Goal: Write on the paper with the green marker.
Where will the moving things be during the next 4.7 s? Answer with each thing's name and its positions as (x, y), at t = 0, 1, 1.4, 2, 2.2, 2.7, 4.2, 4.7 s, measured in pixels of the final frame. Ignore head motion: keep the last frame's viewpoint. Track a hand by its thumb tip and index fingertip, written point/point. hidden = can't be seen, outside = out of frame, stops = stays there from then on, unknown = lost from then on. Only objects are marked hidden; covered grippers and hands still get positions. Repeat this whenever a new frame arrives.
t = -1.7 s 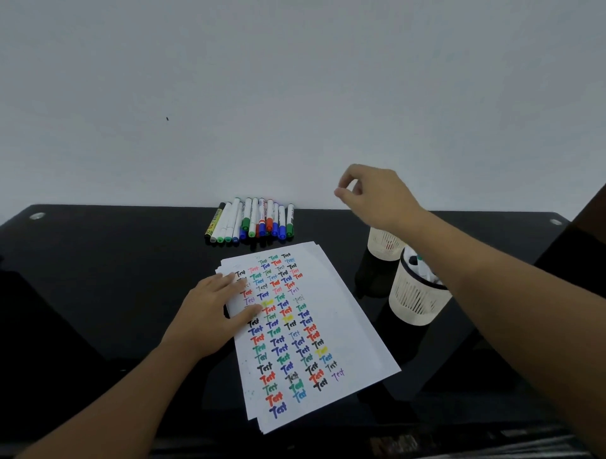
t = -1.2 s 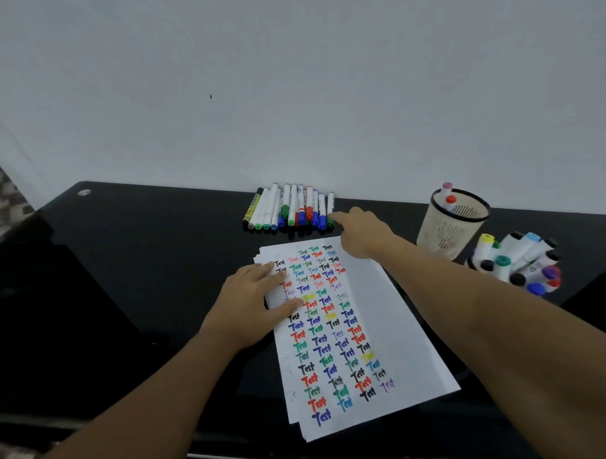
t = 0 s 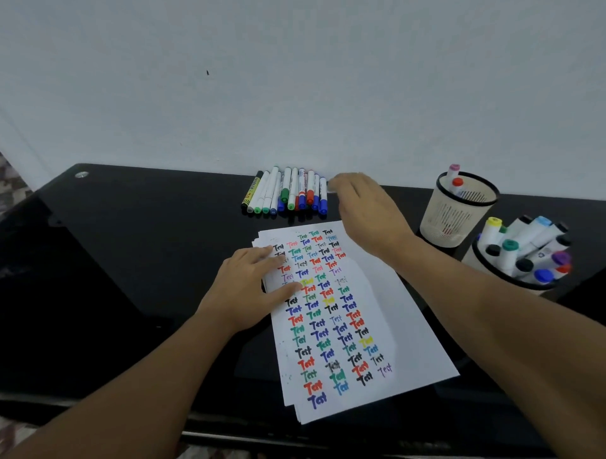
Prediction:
white marker with green end: (330, 185) (296, 264) (305, 268) (350, 254) (356, 247) (381, 251) stops
left hand: (297, 283)/(284, 254) (284, 276)/(285, 255) (281, 274)/(284, 261) (293, 280)/(303, 248) (293, 283)/(305, 263) (298, 288)/(302, 262) stops
right hand: (347, 201)/(334, 186) (295, 266)/(301, 268) (294, 269)/(301, 265) (354, 247)/(338, 229) (349, 244)/(351, 238) (355, 252)/(354, 256) (353, 250)/(357, 263) (356, 250)/(361, 265)

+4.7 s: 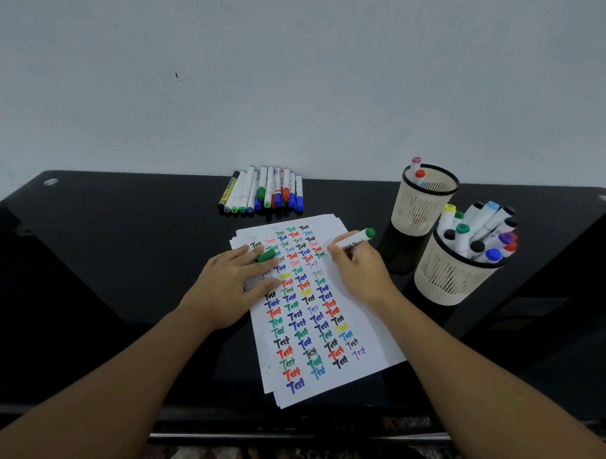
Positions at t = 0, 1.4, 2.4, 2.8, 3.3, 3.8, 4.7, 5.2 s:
white marker with green end: (352, 238) (358, 240) (312, 249) (307, 257) (303, 255) (327, 250) (374, 150) (456, 136)
green marker cap: (266, 256) (266, 257) (275, 253) (282, 257) (288, 251) (315, 243) (356, 179) (438, 171)
left hand: (275, 280)/(278, 257) (275, 278)/(270, 236) (269, 257)/(270, 244) (275, 264)/(278, 247) (283, 265)/(273, 228) (294, 273)/(277, 248) (300, 279)/(281, 245) (300, 279)/(281, 246)
right hand: (330, 243)/(337, 257) (341, 237)/(340, 229) (321, 251)/(314, 239) (311, 256)/(301, 244) (304, 254)/(289, 222) (318, 253)/(304, 223) (364, 155)/(373, 147) (444, 143)/(458, 142)

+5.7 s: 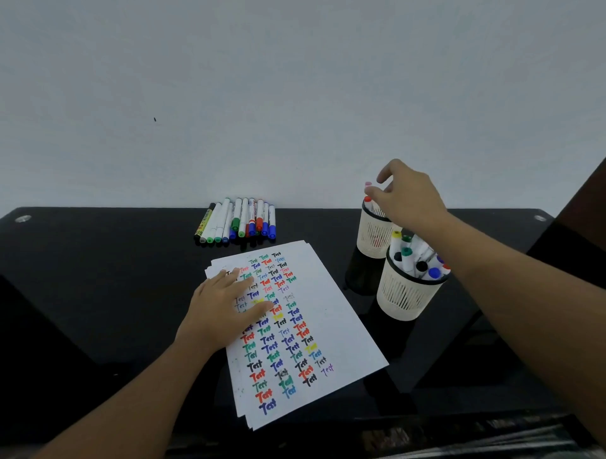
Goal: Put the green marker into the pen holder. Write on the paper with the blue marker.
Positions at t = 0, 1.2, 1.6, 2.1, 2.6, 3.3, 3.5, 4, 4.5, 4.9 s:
white lettered marker with blue end: (273, 221) (273, 221) (270, 218) (275, 221) (277, 222) (277, 279) (264, 283) (279, 286) (293, 288) (324, 258)
blue marker cap: (273, 233) (273, 233) (271, 227) (277, 238) (272, 222) (270, 279) (258, 283) (255, 282) (255, 282) (247, 278)
left hand: (271, 303)/(252, 274) (264, 296)/(246, 272) (264, 295)/(247, 272) (264, 294)/(247, 272) (263, 294)/(246, 275) (259, 292)/(250, 266) (257, 291)/(254, 272) (248, 289)/(249, 277) (264, 297)/(272, 276) (268, 297)/(261, 275)
right hand: (368, 183)/(381, 179) (276, 242)/(268, 230) (272, 240)/(268, 230) (273, 240)/(273, 233) (280, 225)/(280, 219) (272, 281)/(271, 273) (263, 286)/(267, 284) (289, 275)/(278, 255) (298, 286)/(291, 273) (302, 264)/(302, 270)

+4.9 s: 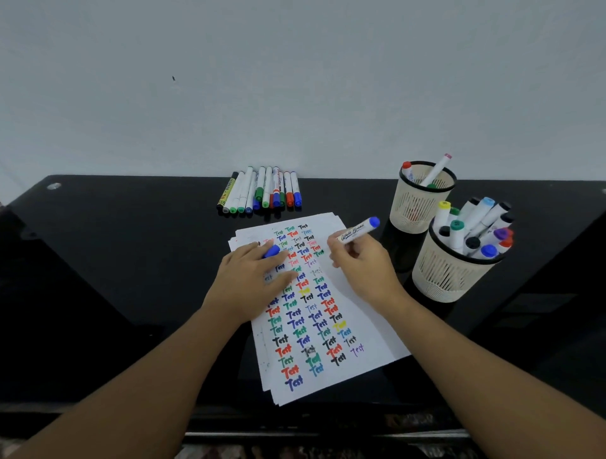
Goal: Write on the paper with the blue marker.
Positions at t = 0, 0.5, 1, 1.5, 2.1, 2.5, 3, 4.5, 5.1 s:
white lettered marker with blue end: (357, 231) (352, 246) (350, 244) (349, 244) (353, 244) (355, 244) (355, 243) (339, 233) (306, 250)
left hand: (293, 271)/(286, 248) (294, 273)/(284, 248) (296, 273)/(284, 248) (296, 274)/(284, 249) (296, 274)/(284, 249) (296, 274)/(284, 249) (296, 275)/(284, 248) (264, 257)/(266, 244) (263, 258)/(268, 243)
right hand: (330, 237)/(330, 244) (329, 245)/(331, 250) (327, 246)/(329, 258) (325, 246)/(329, 258) (329, 246)/(333, 260) (332, 245)/(336, 261) (332, 245)/(335, 259) (330, 230)/(321, 212) (312, 251)/(300, 239)

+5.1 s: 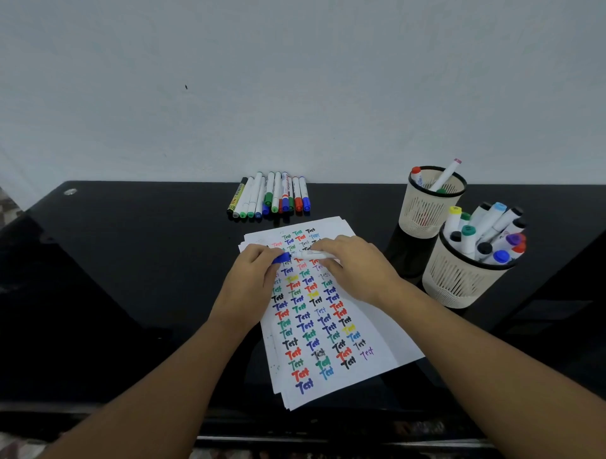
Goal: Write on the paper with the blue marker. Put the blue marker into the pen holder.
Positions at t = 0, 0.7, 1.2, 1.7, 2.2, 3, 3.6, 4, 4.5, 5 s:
white lettered marker with blue end: (315, 255) (313, 248) (326, 246) (330, 234) (357, 175) (444, 160) (438, 177) (435, 188) stops
blue marker cap: (282, 257) (295, 240) (314, 236) (329, 221) (347, 204) hidden hidden hidden hidden hidden
white marker with blue end: (304, 193) (304, 193) (304, 193) (304, 193) (304, 193) (304, 193) (304, 193) (304, 193) (307, 198) (321, 194)
blue marker cap: (306, 204) (306, 204) (306, 204) (306, 204) (306, 204) (306, 204) (306, 204) (306, 204) (315, 212) (317, 192)
left hand: (273, 263)/(278, 247) (290, 266)/(271, 229) (297, 274)/(281, 252) (308, 281)/(290, 247) (309, 283)/(290, 248) (309, 283)/(290, 249) (307, 280)/(284, 249) stops
right hand: (322, 255)/(309, 243) (314, 249)/(301, 215) (319, 248)/(304, 216) (321, 236)/(325, 224) (345, 182)/(358, 177) (434, 155)/(447, 157) (357, 165)/(357, 170) (319, 211)/(307, 198) (312, 212)/(310, 205) (319, 196)/(318, 190)

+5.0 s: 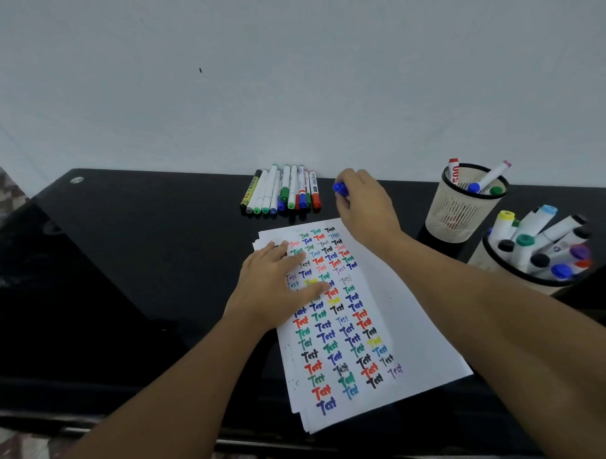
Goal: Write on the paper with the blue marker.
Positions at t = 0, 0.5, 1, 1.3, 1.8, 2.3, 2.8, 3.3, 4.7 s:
white marker with blue end: (344, 191) (352, 242) (327, 271) (341, 271) (365, 270) (408, 260) (399, 260) (394, 261) (399, 259)
blue marker cap: (340, 188) (343, 238) (318, 271) (311, 265) stops
left hand: (327, 283)/(303, 249) (322, 277)/(300, 242) (312, 276)/(310, 261) (306, 272)/(302, 261) (328, 287)/(328, 261) (336, 296)/(321, 257) stops
right hand: (341, 193)/(340, 186) (337, 240)/(342, 233) (319, 269)/(311, 255) (354, 255)/(343, 236) (367, 267)/(359, 250) (374, 258)/(372, 262) (367, 260)/(367, 267) (363, 262)/(363, 265) (371, 259)/(372, 265)

